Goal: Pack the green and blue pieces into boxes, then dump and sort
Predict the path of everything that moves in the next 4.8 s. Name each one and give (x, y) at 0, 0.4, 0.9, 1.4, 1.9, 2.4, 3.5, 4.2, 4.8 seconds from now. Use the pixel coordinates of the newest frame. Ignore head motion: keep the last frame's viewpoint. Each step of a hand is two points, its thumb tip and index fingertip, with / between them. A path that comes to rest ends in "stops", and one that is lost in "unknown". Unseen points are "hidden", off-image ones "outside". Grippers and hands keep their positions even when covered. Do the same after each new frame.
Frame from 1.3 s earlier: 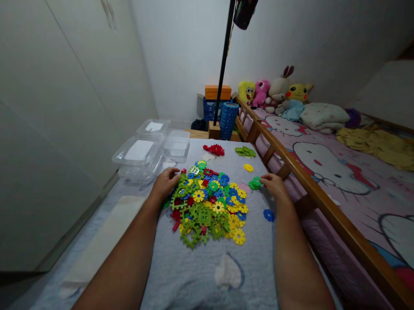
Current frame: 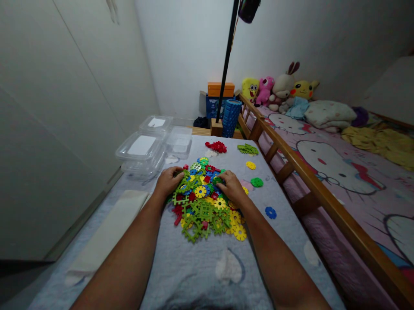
green flower disc: (217, 181) (253, 174) (256, 182) (256, 182) (256, 182) (256, 182) (256, 182) (256, 182) (255, 178)
yellow flower disc: (245, 190) (245, 190) (245, 190) (245, 190) (241, 190) (252, 166) stops
right hand: (217, 184)/(215, 181) (253, 172)/(254, 171) (259, 180)/(262, 181) (248, 185)/(248, 186) (243, 193)/(242, 196) (259, 167)/(256, 169) (251, 167)/(254, 162) (249, 166)/(251, 159) (254, 183)/(252, 177)

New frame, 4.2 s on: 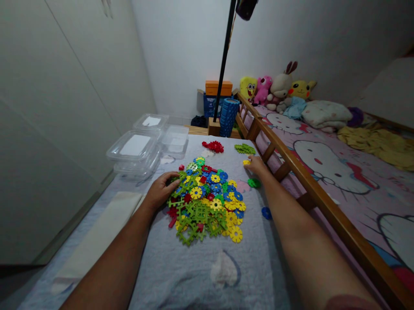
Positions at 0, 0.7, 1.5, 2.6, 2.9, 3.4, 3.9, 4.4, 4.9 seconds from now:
blue flower disc: (267, 213) (267, 213) (267, 213) (267, 213) (267, 212) (266, 201) (265, 203) hidden hidden
blue flower disc: (239, 196) (239, 196) (237, 194) (266, 210) (266, 209) (266, 199) (265, 201) stops
yellow flower disc: hidden hidden hidden (239, 199) (239, 199) (239, 199) (239, 199) (239, 199) (253, 176)
right hand: (246, 166)/(248, 159) (251, 183)/(249, 178) (238, 198)/(236, 196) (265, 211)/(267, 206) (266, 218)/(269, 210) (261, 203)/(265, 198) (261, 206)/(262, 199) (239, 202)/(237, 198) (255, 174)/(253, 177)

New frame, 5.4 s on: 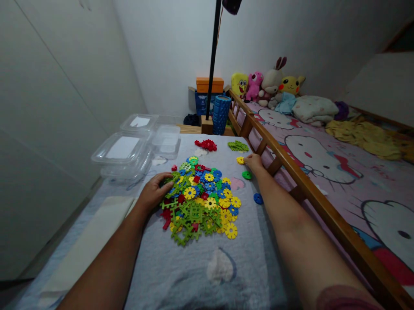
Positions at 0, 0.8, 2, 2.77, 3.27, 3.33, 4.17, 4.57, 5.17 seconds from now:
yellow flower disc: (242, 167) (239, 159) (241, 160) hidden hidden hidden hidden hidden hidden
yellow flower disc: (210, 177) (210, 177) (212, 176) (240, 158) stops
green flower disc: hidden hidden hidden (220, 184) (220, 184) (220, 184) (220, 182) (221, 183) (247, 174)

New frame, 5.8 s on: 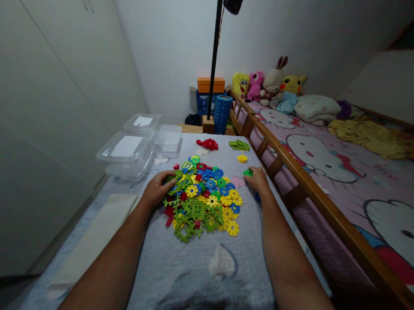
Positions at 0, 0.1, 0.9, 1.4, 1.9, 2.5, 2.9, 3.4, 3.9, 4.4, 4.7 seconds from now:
yellow flower disc: (234, 195) (234, 195) (233, 194) (244, 170) (242, 158) stops
blue flower disc: hidden hidden hidden (230, 187) (230, 187) (230, 187) (233, 186) (261, 196) stops
right hand: (245, 176)/(247, 170) (246, 175)/(246, 170) (235, 194)/(234, 191) (244, 168)/(247, 168) (244, 157)/(248, 156) (234, 180)/(235, 181) (236, 185)/(237, 185) (262, 194)/(265, 194) (258, 198)/(260, 190) (249, 198)/(250, 188) (240, 204)/(236, 197)

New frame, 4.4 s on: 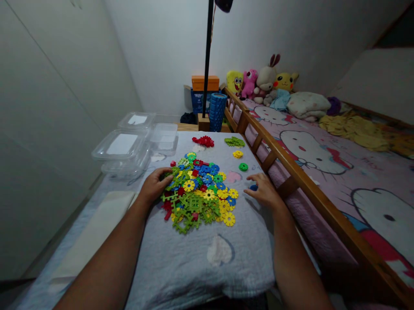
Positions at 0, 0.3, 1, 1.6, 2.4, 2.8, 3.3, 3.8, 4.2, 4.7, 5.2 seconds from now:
yellow flower disc: (233, 194) (233, 193) (252, 175) (239, 153) (238, 153) (238, 153) hidden hidden hidden hidden hidden
yellow flower disc: (222, 177) (222, 177) (222, 177) (222, 177) (222, 175) (227, 170) (239, 151) stops
green flower disc: hidden hidden (218, 179) (218, 179) (218, 179) (218, 179) (218, 179) (218, 179) (217, 178) (235, 165) (244, 166)
right hand: (245, 191)/(245, 182) (236, 197)/(233, 191) (254, 174)/(255, 173) (242, 152)/(244, 152) (226, 176)/(222, 174) (228, 169)/(229, 169) (242, 149)/(244, 150) (240, 150)/(242, 152) (217, 182)/(218, 177) (236, 164)/(237, 164) (245, 165)/(248, 166)

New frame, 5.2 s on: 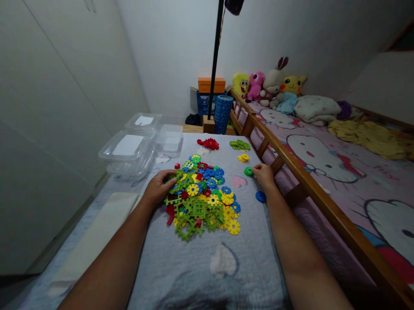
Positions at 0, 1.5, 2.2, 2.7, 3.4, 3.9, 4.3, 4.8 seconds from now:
blue flower disc: (226, 190) (225, 193) (227, 195) (257, 187) (260, 196) stops
right hand: (251, 169)/(253, 171) (228, 192)/(225, 190) (232, 199)/(226, 194) (258, 186)/(260, 184) (256, 182)/(258, 178) (249, 177)/(246, 171) stops

